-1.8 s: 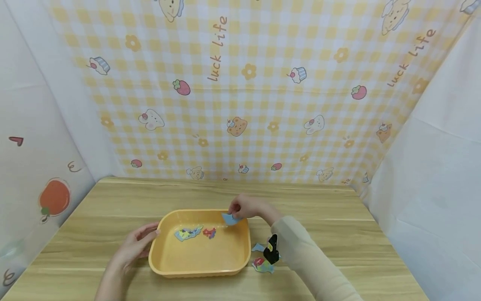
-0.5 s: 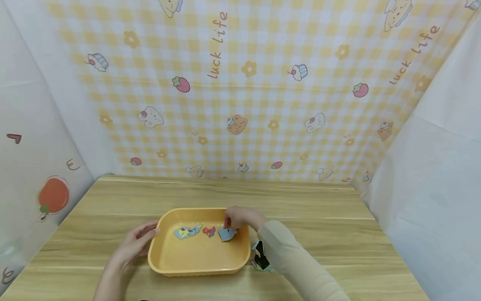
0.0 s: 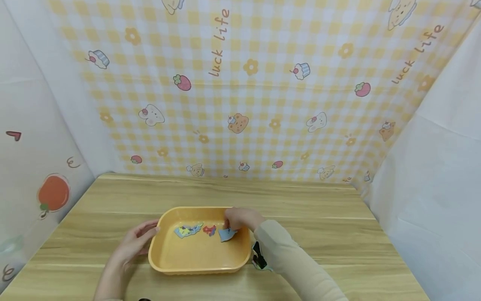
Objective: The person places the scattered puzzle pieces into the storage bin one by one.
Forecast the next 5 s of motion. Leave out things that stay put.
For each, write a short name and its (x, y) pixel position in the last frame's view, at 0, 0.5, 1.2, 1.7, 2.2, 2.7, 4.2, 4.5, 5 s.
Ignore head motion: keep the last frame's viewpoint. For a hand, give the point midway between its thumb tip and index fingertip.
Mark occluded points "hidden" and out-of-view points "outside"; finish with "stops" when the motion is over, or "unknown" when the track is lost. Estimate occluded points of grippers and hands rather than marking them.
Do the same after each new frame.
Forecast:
right hand: (229, 230) (225, 228) (223, 222) (225, 218) (233, 213) (242, 214) (270, 242) stops

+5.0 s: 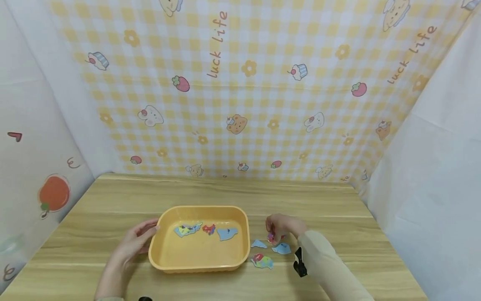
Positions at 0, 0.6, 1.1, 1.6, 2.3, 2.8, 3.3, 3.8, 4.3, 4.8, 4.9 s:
red and purple puzzle piece: (272, 237) (272, 237) (272, 236) (277, 235) (276, 232) (269, 224) (264, 216) (261, 212) (255, 209) (248, 206) (245, 206)
right hand: (270, 240) (269, 239) (271, 241) (272, 241) (269, 236) (261, 226) (256, 218) (252, 214) (246, 212) (240, 210) (238, 209)

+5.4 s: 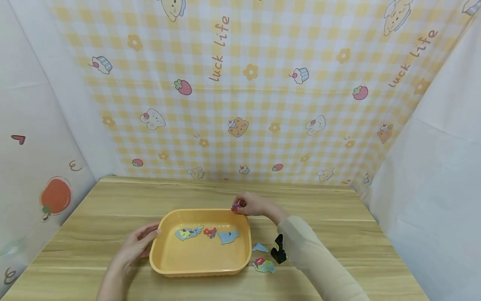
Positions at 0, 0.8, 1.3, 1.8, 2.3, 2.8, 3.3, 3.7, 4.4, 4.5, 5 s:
red and purple puzzle piece: (238, 208) (225, 213) (219, 216) (211, 222) (204, 224) (198, 228) (190, 233) (184, 236) (179, 244) stops
right hand: (231, 212) (219, 215) (213, 218) (205, 224) (198, 226) (190, 231) (183, 233) (176, 238) (174, 244) stops

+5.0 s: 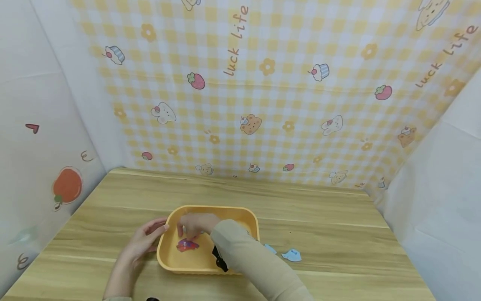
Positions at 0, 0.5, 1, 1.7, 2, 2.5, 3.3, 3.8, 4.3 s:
right hand: (183, 241) (193, 232) (210, 224) (232, 215) (236, 209) (246, 208) (265, 220) (275, 234) (281, 247)

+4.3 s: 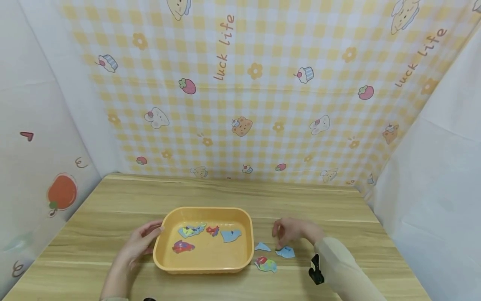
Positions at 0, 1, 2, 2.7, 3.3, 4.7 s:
blue curved puzzle piece: (286, 252) (284, 252) (285, 252) (285, 250) (286, 247) (280, 234)
right hand: (274, 244) (284, 258) (285, 258) (284, 258) (284, 250) (279, 234)

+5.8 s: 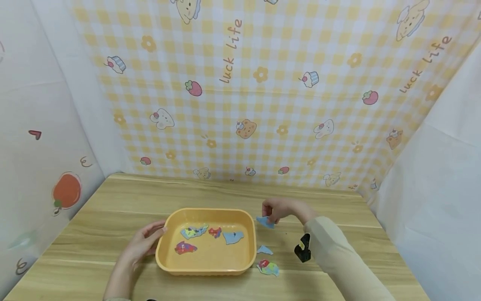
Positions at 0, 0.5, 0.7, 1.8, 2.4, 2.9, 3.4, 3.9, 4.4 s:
blue curved puzzle piece: (265, 222) (252, 220) (249, 220) (217, 228) (209, 239) (209, 243) stops
right hand: (265, 222) (251, 220) (247, 220) (216, 228) (208, 238) (207, 243) (202, 242) (202, 241) (206, 234)

